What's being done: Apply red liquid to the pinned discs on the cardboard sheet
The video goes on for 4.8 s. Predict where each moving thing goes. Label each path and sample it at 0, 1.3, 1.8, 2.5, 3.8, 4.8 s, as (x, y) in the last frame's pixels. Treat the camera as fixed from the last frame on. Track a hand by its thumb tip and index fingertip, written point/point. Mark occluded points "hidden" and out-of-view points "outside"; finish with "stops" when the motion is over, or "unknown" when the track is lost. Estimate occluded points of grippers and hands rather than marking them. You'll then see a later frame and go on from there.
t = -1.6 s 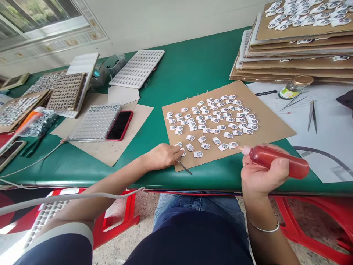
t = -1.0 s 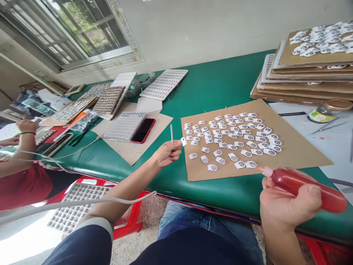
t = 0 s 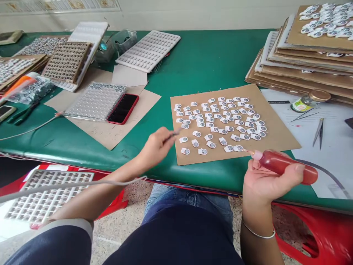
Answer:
red liquid squeeze bottle: (284, 166) (218, 151) (207, 151) (201, 152) (204, 151) (205, 150)
left hand: (177, 140)/(180, 137) (182, 145)/(180, 150) stops
right hand: (303, 167)/(270, 159) (215, 149)/(216, 144) (201, 149)/(205, 145) (193, 151)/(198, 146) (198, 148)/(200, 146) (198, 147)/(202, 144)

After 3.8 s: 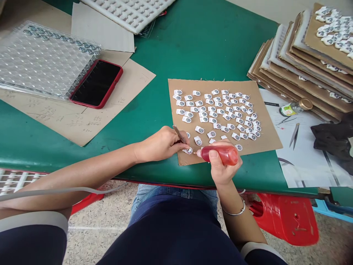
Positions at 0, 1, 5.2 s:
metal tweezers: (180, 135) (179, 135) (95, 129)
left hand: (189, 148)/(185, 152) (189, 148)/(186, 153) (115, 126)/(121, 123)

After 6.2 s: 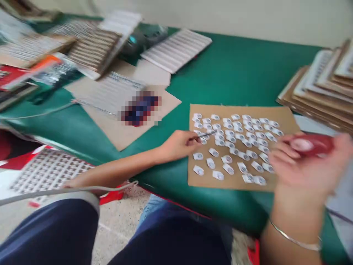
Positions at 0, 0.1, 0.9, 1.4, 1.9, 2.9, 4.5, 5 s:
red liquid squeeze bottle: (312, 145) (307, 145) (284, 143) (281, 143) (251, 143) (265, 145) outside outside
metal tweezers: (202, 136) (200, 131) (182, 153) (192, 138) (188, 140) (196, 143) hidden (182, 143)
left hand: (201, 146)/(202, 147) (201, 141)/(204, 139) (195, 159)/(196, 158) (203, 147)/(203, 144) (196, 149)/(197, 150) (194, 155)/(198, 151) unknown
right hand: (350, 139)/(312, 143) (336, 134)/(305, 141) (313, 130)/(280, 141) (307, 132)/(275, 137) (267, 135)/(247, 139) (294, 135)/(260, 139) outside unknown

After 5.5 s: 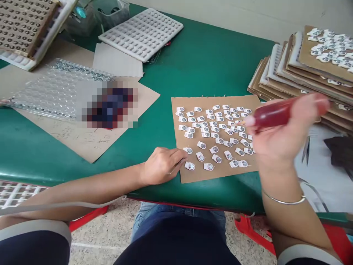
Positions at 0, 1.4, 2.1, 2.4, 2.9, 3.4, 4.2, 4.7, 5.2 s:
red liquid squeeze bottle: (284, 113) (201, 138) (202, 138) (202, 138) (203, 136) (203, 136) (206, 139) (230, 155) (219, 160)
metal tweezers: hidden (185, 195) (185, 195) (185, 195) (185, 194) (185, 194) (184, 189) (175, 159) (176, 158)
left hand: (184, 160)/(188, 158) (191, 171)/(189, 168) (188, 170)/(188, 167) (188, 169)/(187, 168) (187, 170)/(187, 168) (187, 169)/(186, 170) (185, 166)/(185, 168) (183, 155)/(187, 158) (181, 157)/(184, 160)
right hand: (305, 99)/(267, 112) (191, 140)/(194, 137) (192, 139)/(194, 137) (192, 140)/(194, 137) (193, 138)/(195, 136) (193, 136)/(196, 136) (194, 142)/(198, 139) (220, 151)/(223, 143) (209, 158)/(217, 149)

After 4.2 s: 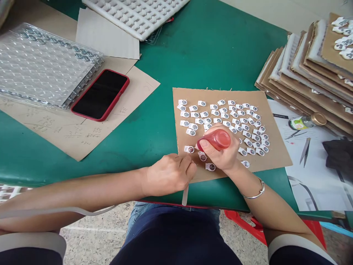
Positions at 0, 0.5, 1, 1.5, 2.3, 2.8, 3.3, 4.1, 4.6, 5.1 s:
red liquid squeeze bottle: (214, 141) (241, 160) (227, 164) (234, 164) (225, 158) (221, 155) (221, 156) (223, 160) stops
metal tweezers: (186, 193) (177, 159) (178, 157) (170, 142) (175, 148) stops
left hand: (187, 167)/(187, 169) (186, 156)/(190, 158) (184, 157)/(187, 160) (185, 145)/(186, 145) (188, 152)/(189, 151) stops
right hand: (200, 142)/(205, 139) (231, 155)/(233, 146) (215, 161)/(224, 152) (227, 162)/(233, 153) (215, 155)/(222, 147) (210, 153)/(218, 146) (211, 153)/(218, 147) (212, 156)/(220, 150) stops

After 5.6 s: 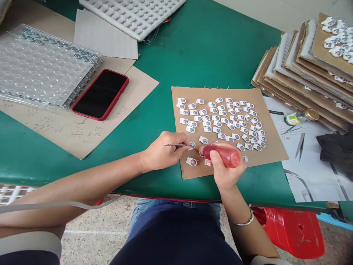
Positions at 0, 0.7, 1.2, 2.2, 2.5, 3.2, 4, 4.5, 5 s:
red liquid squeeze bottle: (221, 155) (261, 155) outside outside outside (273, 123) (264, 124) (263, 117) (251, 105)
metal tweezers: (178, 145) (159, 121) (296, 144) (300, 163) stops
metal tweezers: (300, 146) (300, 146) (300, 146) (334, 142) outside (196, 90) (170, 88) (161, 97) (175, 120)
left hand: (189, 148)/(190, 148) (182, 127)/(178, 132) (304, 154)/(290, 150) (323, 148)/(319, 147) (339, 125)/(347, 130) (200, 114)/(205, 105) (174, 91)/(182, 102) (183, 106)/(187, 109) (193, 124)/(195, 120)
right hand: (211, 150)/(216, 146) (273, 153)/(252, 144) outside outside/(351, 209) outside (301, 112)/(268, 116) (285, 113)/(262, 119) (282, 103)/(256, 112) (263, 94)/(242, 106)

